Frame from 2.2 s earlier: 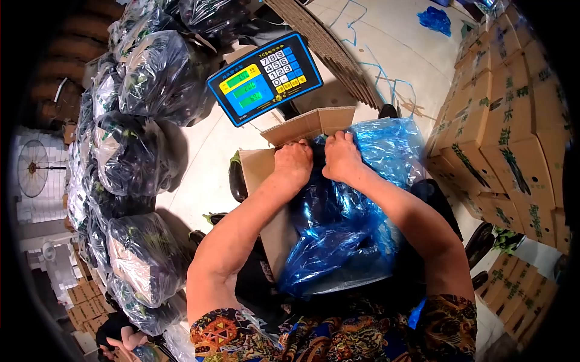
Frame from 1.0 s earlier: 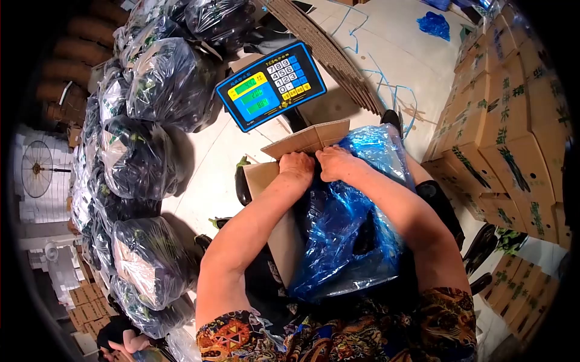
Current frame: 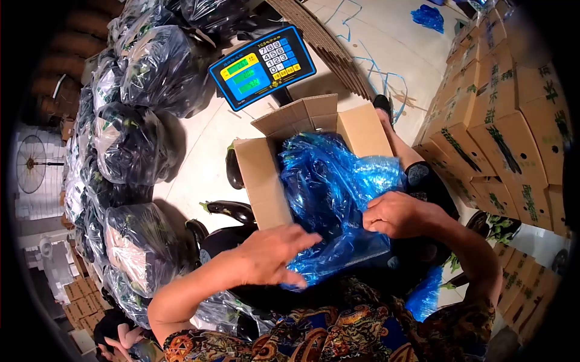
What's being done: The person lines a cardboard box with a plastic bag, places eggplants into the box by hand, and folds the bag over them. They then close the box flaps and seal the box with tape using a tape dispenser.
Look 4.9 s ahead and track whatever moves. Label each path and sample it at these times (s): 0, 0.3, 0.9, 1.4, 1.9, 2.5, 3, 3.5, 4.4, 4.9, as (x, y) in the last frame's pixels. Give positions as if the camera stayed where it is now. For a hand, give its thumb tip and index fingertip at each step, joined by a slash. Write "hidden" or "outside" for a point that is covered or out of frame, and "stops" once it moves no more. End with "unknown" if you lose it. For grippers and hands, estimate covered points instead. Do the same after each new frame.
cardboard box with green print: (315, 186) (315, 186) (315, 186) (315, 186) (320, 183) (316, 189) (318, 193) (318, 189) (307, 195) (300, 197)
blue plastic liner bag: (333, 204) (337, 218) (360, 220) (325, 186) (320, 188) (309, 186) (308, 207) stops
left hand: (304, 286)/(318, 237) (285, 278)/(292, 272) (330, 244)/(352, 187) (318, 153)/(317, 145) (300, 142)/(298, 121) (283, 136)/(290, 121) (298, 174)/(304, 151) (314, 157)/(309, 140) (339, 180)/(329, 152) (258, 170)/(239, 156)
right hand: (376, 231)/(374, 229) (405, 217)/(406, 193) (395, 253)/(390, 235) (380, 192)/(379, 171) (308, 170)/(306, 162) (313, 167)/(310, 154) (318, 199)/(310, 176) (336, 228)/(341, 208) (345, 233)/(357, 183) (323, 221)/(315, 195)

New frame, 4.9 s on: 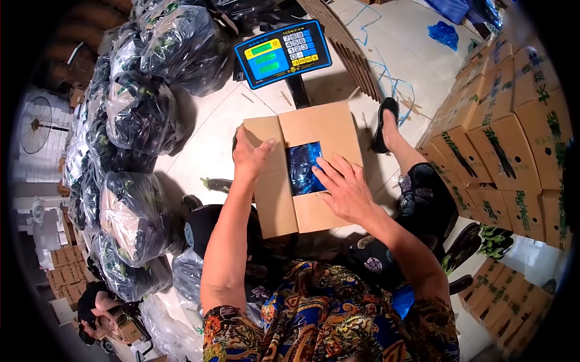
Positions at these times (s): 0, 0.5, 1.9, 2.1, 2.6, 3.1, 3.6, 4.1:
cardboard box with green print: (304, 170) (330, 154) (343, 160) (340, 158) (341, 152) (342, 149) (341, 152) (336, 148)
yellow tape dispenser: hidden hidden (407, 175) (407, 175) (407, 175) (408, 185) (429, 102) (331, 87)
left hand: (268, 142)/(251, 129) (305, 109)/(300, 96) (357, 123)/(352, 95) (353, 119)/(350, 94) (351, 120)/(352, 96) (351, 119)/(355, 94) (351, 116)/(349, 91) (335, 103)/(335, 113)
right hand: (324, 198)/(319, 170) (320, 177)/(315, 154) (358, 128)/(381, 114) (356, 127)/(379, 111) (397, 159)/(405, 142) (406, 201)/(414, 195) (415, 152)/(419, 118) (356, 153)/(368, 114)

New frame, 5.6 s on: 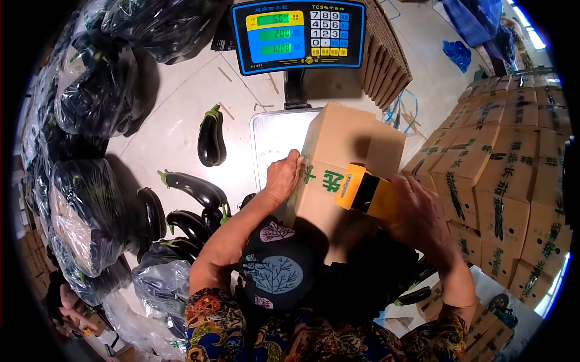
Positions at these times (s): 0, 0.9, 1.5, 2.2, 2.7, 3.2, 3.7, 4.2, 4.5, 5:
cardboard box with green print: (344, 181) (354, 188) (349, 189) (355, 188) (338, 191) (314, 175) (298, 170) (300, 170) (301, 170) (322, 187)
yellow tape dispenser: (368, 194) (426, 206) (422, 205) (420, 211) (405, 215) (353, 203) (333, 200) (381, 212) (374, 205) (383, 218)
left hand: (301, 159)/(295, 161) (377, 146)/(376, 111) (371, 136)/(370, 119) (377, 137)/(377, 111) (312, 153)/(328, 164) (278, 136)/(278, 127) (267, 130)/(259, 121) (265, 131)/(257, 132) (264, 130)/(260, 135) (288, 142)/(296, 150)
right hand: (390, 214)/(393, 183) (386, 214)/(400, 189) (392, 218)/(402, 192) (407, 219)/(418, 199) (401, 226)/(410, 204) (340, 196)/(345, 172) (337, 202)/(343, 172) (376, 219)/(387, 197) (372, 218)/(378, 194) (377, 227)/(386, 207)

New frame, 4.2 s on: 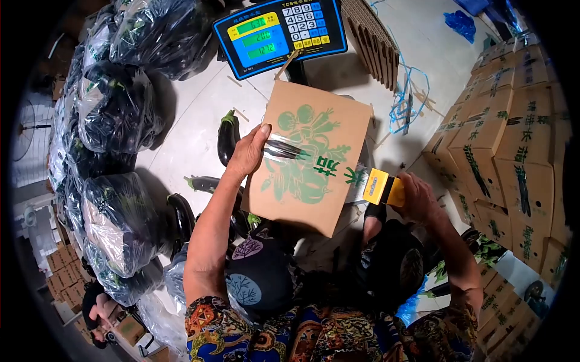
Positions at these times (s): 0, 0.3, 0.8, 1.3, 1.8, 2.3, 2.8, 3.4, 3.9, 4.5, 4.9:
cardboard box with green print: (308, 159) (310, 159) (331, 172) (306, 162) (282, 153) (282, 154) (280, 156) (279, 155) (307, 162) (287, 161) (284, 160)
yellow tape dispenser: (384, 189) (379, 187) (390, 203) (294, 160) (282, 162) (378, 188) (371, 180) (332, 167) (358, 172) (354, 169) (350, 188)
left hand: (265, 125)/(264, 129) (266, 125)/(268, 131) (288, 133)/(303, 140) (274, 120)/(269, 105) (244, 117)/(248, 115) (244, 116)/(247, 120) (244, 114)/(244, 122) (244, 116)/(246, 129) (262, 126)/(263, 140) (242, 129)/(251, 138) (234, 126)/(242, 138)
right hand: (391, 201)/(399, 177) (388, 201)/(391, 175) (393, 209)/(398, 188) (322, 180)/(330, 151) (305, 187)/(311, 153) (379, 203)/(389, 183) (380, 193)/(386, 180) (347, 180)/(347, 163) (364, 184)/(364, 175) (358, 182)/(357, 167) (358, 204)/(360, 188)

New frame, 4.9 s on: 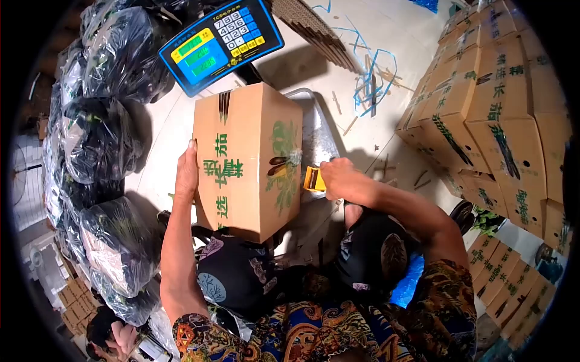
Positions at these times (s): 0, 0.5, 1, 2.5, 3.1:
cardboard box with green print: (246, 163) (302, 157) (322, 173) (287, 177) (271, 200)
yellow tape dispenser: (317, 179) (394, 109) (386, 145) (393, 167) (333, 157)
left hand: (192, 141)/(205, 149) (311, 152)/(284, 103) (292, 148)/(291, 137) (226, 128)/(239, 135) (218, 149)/(258, 142)
right hand: (328, 194)/(328, 177) (402, 100)/(388, 93) (383, 140)/(379, 130) (405, 169)/(386, 160) (327, 187)/(342, 143)

